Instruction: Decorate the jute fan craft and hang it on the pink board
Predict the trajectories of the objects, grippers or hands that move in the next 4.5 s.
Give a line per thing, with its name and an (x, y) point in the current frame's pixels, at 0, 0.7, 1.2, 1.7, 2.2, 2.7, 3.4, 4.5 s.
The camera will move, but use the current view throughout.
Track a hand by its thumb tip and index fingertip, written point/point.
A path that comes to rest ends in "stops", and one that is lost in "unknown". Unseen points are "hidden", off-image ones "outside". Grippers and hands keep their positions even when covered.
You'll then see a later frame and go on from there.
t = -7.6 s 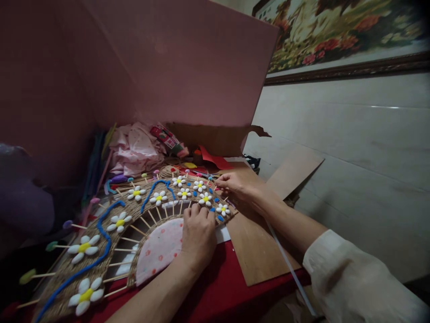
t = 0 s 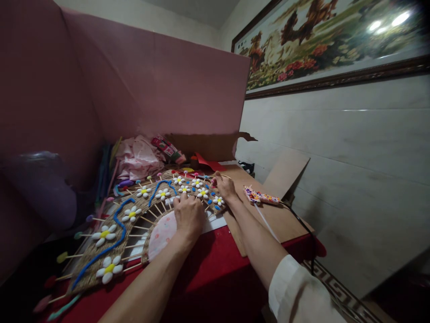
left hand: (199, 203)/(200, 210) (200, 204)/(200, 210) (203, 201)/(198, 208) (197, 194)/(197, 199) (201, 183)/(201, 191) (145, 148)/(147, 158) (125, 172)/(126, 170) (129, 181)/(130, 180)
right hand: (216, 171)/(212, 182) (215, 171)/(212, 183) (223, 168)/(219, 176) (217, 168)/(213, 170) (215, 169)/(211, 170) (222, 168)/(216, 170) (230, 166)/(220, 167) (235, 162)/(226, 166)

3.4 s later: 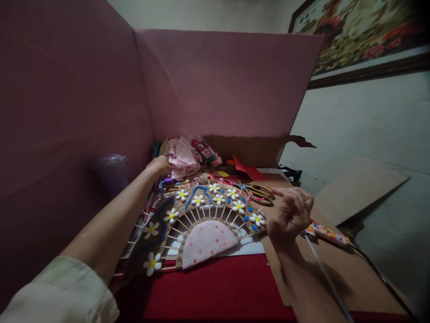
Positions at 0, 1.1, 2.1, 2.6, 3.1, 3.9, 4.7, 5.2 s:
light purple pipe cleaner: hidden hidden hidden hidden hidden (156, 180) (161, 159) (232, 140)
left hand: (169, 174)/(170, 172) (171, 183)/(173, 181) (174, 174)/(176, 174) (167, 180)/(165, 176) unknown
right hand: (290, 198)/(273, 194) (297, 193)/(280, 194) (287, 196)/(270, 197) (286, 195)/(270, 197) (292, 194)/(275, 196) (293, 196)/(274, 198) (290, 196)/(273, 198) (270, 192)/(258, 196)

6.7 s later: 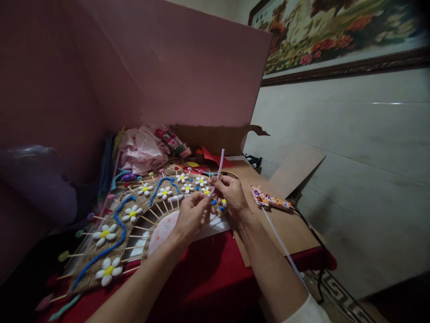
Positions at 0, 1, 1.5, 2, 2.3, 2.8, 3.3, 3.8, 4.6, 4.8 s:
light purple pipe cleaner: (219, 170) (224, 188) (222, 193) (215, 176) (222, 185) (213, 175) (221, 173) (211, 177) (216, 172) (223, 176)
left hand: (214, 194)/(210, 201) (194, 191)/(190, 195) (193, 192)/(189, 197) (200, 200)/(197, 203) (198, 191)/(194, 195) (198, 199)/(196, 204) (205, 194)/(204, 197) (202, 198)/(208, 198) (200, 195)/(204, 198) (200, 191)/(201, 193)
right hand: (212, 177)/(211, 184) (193, 192)/(197, 193) (193, 196)/(197, 199) (196, 192)/(201, 194) (198, 191)/(202, 193) (194, 193)/(201, 196) (203, 185)/(209, 189) (200, 190)/(206, 194) (200, 188)/(207, 194) (203, 185)/(204, 190)

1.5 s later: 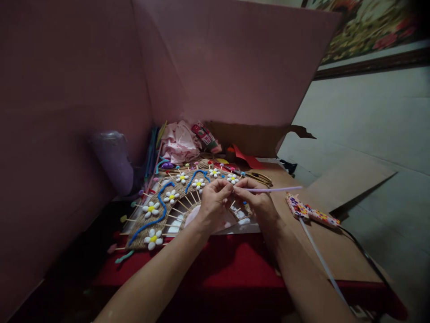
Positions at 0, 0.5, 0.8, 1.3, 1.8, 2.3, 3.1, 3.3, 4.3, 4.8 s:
light purple pipe cleaner: (267, 190) (258, 171) (267, 182) (256, 170) (265, 170) (252, 172) (258, 168) (267, 173) (264, 177) (262, 175)
left hand: (237, 184)/(230, 188) (239, 193)/(235, 196) (241, 184)/(235, 188) (237, 192)/(235, 197) (246, 188)/(243, 191) (240, 192)/(246, 193) (239, 189)/(242, 192) (240, 185)/(241, 187) (240, 184)/(238, 187) (240, 187)/(240, 190)
right hand: (235, 188)/(237, 191) (238, 184)/(240, 188) (240, 184)/(242, 187) (236, 185)/(241, 189) (246, 179)/(249, 184) (241, 184)/(245, 189) (240, 182)/(246, 189) (245, 179)/(243, 185) stops

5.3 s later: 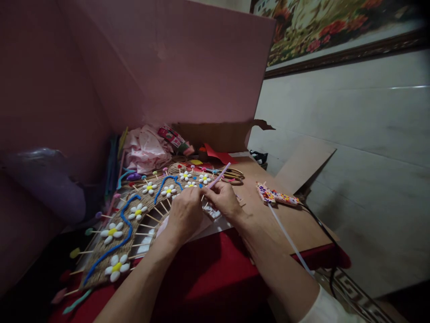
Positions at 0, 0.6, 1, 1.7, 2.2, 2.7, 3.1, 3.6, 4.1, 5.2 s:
light purple pipe cleaner: (218, 178) (223, 176) (219, 180) (218, 181) (217, 181) (217, 181) (214, 185) stops
left hand: (201, 195)/(203, 199) (203, 192)/(205, 195) (203, 188)/(204, 190) (201, 191)/(203, 193) (202, 190)/(203, 191) (202, 189)/(201, 190) (196, 193)/(200, 198) (195, 194)/(199, 197) (199, 192)/(200, 195) (200, 189)/(199, 191)

